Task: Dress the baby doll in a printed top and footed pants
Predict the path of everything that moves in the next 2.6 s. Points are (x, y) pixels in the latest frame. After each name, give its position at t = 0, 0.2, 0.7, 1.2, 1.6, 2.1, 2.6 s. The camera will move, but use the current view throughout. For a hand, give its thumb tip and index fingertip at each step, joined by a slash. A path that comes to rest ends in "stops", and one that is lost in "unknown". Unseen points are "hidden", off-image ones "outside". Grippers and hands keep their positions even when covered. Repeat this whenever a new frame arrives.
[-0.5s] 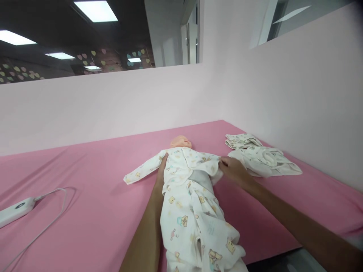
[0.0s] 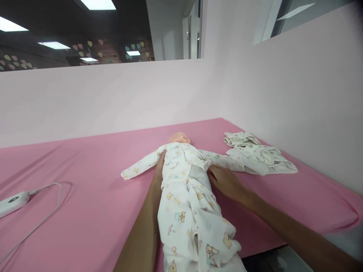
white printed baby top: (183, 159) (181, 159) (179, 158) (179, 153) (182, 152) stops
right hand: (211, 173)/(211, 179) (203, 179)/(200, 181) (174, 148)/(177, 154) (186, 155)/(187, 150) (203, 158)/(204, 161) (208, 155)/(209, 158) (218, 207)/(218, 208)

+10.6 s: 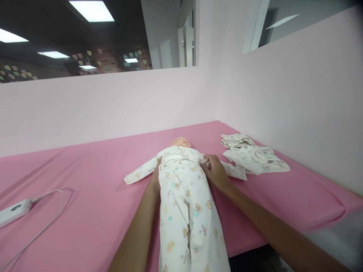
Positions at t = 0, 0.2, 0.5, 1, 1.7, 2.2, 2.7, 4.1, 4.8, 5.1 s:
white printed baby top: (181, 154) (183, 155) (186, 158) (182, 165) (181, 161) (180, 165) (176, 178) stops
right hand: (203, 164)/(203, 158) (206, 163)/(206, 165) (210, 174)/(214, 181) (211, 184)/(215, 191) (196, 182)/(191, 183) (189, 185)/(193, 192) (179, 149)/(178, 151) (181, 159)/(183, 161) (186, 156)/(186, 161) (184, 155)/(183, 161)

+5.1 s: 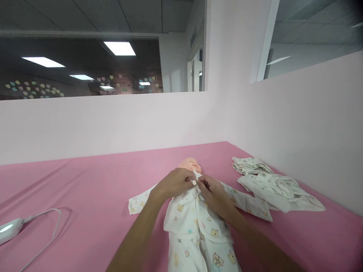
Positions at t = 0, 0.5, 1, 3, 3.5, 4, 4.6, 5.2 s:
baby doll: (196, 200) (196, 200) (196, 200) (196, 200) (196, 200) (191, 192) (194, 188) (199, 188)
white printed baby top: (195, 209) (189, 202) (187, 209) (225, 199) (163, 202) (161, 207) (161, 214) (164, 212)
left hand: (193, 185)/(188, 189) (188, 188)/(176, 183) (198, 199)/(190, 199) (142, 180)/(142, 183) (170, 182)/(168, 181) (151, 193)/(148, 194) (144, 199)/(144, 202) (145, 200)/(142, 204)
right hand: (199, 180)/(198, 187) (198, 199)/(202, 203) (206, 193)/(208, 203) unknown

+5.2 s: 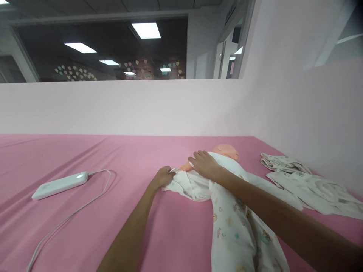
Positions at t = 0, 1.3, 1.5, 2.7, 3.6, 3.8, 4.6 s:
baby doll: (227, 171) (222, 170) (222, 170) (215, 168) (212, 172) stops
white printed baby top: (190, 186) (249, 189) (259, 189) (266, 188) (266, 191) (266, 188) (262, 190)
left hand: (174, 173)/(172, 176) (205, 164)/(206, 164) (245, 167)/(243, 165) (256, 173)/(253, 173) (258, 179)/(261, 175) (255, 177)/(261, 169) (254, 178)/(264, 170)

